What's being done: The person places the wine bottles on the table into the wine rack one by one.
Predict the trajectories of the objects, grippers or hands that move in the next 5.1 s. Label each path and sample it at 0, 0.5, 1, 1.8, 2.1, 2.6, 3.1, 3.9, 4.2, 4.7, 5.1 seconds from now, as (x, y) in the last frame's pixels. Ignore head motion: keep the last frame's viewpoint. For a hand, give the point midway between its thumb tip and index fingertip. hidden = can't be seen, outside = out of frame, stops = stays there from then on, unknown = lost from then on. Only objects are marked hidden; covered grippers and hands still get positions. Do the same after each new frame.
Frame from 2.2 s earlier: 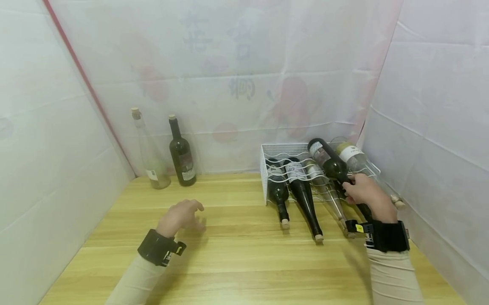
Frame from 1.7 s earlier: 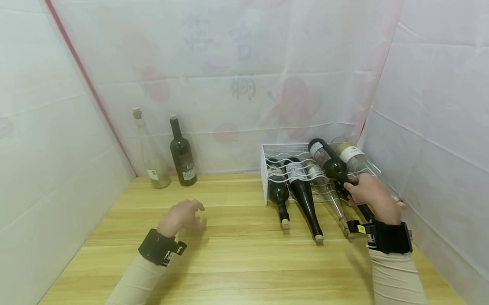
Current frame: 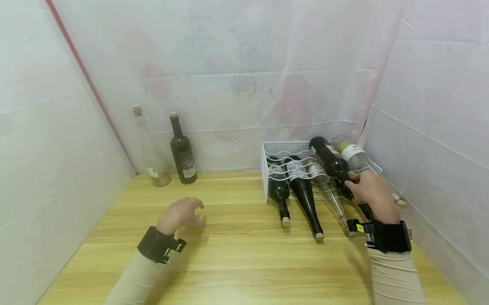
left hand: (205, 221) (205, 221) (205, 220) (205, 220) (205, 221) (204, 218) (201, 215) (186, 186) (184, 179) (189, 172) (190, 172)
right hand: (354, 185) (354, 186) (355, 189) (354, 190) (354, 189) (355, 187) (347, 178) (287, 222) (280, 235) stops

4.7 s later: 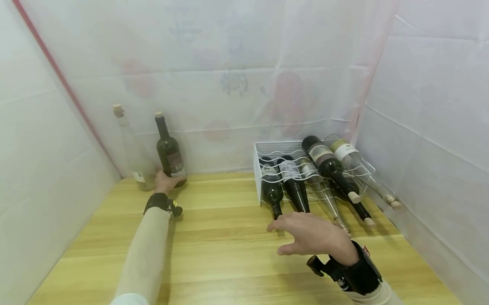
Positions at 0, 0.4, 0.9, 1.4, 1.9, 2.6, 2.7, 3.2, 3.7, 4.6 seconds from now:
dark green wine bottle with a cork: (169, 153) (169, 154) (177, 156) (187, 166) (197, 178) (208, 199) (209, 201) (220, 213) (227, 222) (234, 225)
left hand: (178, 175) (178, 175) (182, 183) (183, 191) (185, 202) (184, 211) (185, 213) (189, 220) (194, 223) (199, 224)
right hand: (275, 246) (276, 245) (278, 245) (279, 245) (282, 242) (287, 233) (287, 232) (286, 222) (279, 225) (272, 231)

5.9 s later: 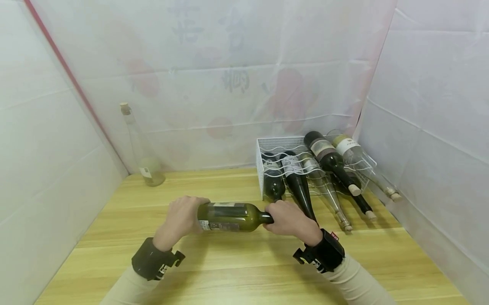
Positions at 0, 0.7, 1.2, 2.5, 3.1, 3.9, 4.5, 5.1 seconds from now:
dark green wine bottle with a cork: (238, 217) (237, 215) (238, 215) (248, 201) (255, 192) (266, 178) (278, 168) (288, 161)
left hand: (206, 218) (205, 218) (205, 219) (199, 228) stops
right hand: (272, 226) (274, 223) (278, 220) (289, 209) (292, 201) (304, 192) (311, 184) (319, 179)

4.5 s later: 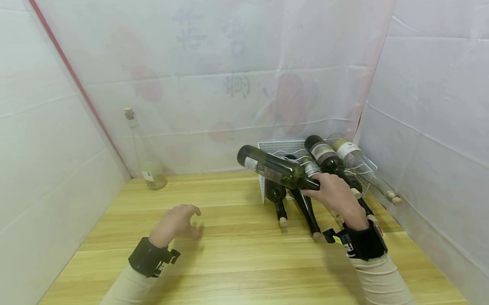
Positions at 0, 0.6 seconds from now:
dark green wine bottle with a cork: (279, 171) (288, 164)
right hand: (311, 187) (320, 182)

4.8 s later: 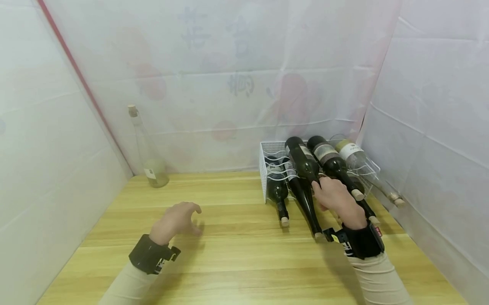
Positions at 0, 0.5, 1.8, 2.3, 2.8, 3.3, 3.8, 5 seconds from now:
left hand: (202, 227) (202, 227) (201, 228) (201, 227) (201, 227) (201, 227) (201, 227) (183, 213)
right hand: (321, 188) (319, 190) (319, 185) (319, 183) (320, 184) (319, 185) (319, 185) (295, 200)

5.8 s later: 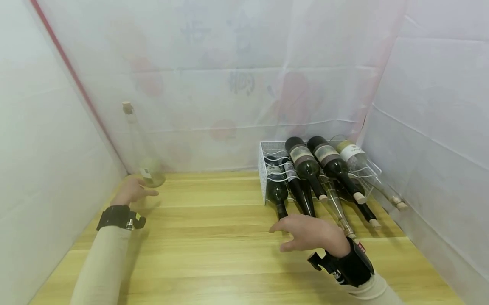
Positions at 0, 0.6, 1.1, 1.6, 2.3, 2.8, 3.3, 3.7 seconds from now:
clear glass wine bottle with a cork: (144, 151) (144, 150) (144, 152) (159, 156) (193, 179) (209, 194) (225, 208) (233, 217)
left hand: (151, 191) (154, 178) (156, 180) (156, 190) (171, 206) (179, 219) (194, 224) (198, 228)
right hand: (278, 247) (275, 251) (276, 250) (277, 248) (278, 245) (286, 236) (290, 210) (286, 218)

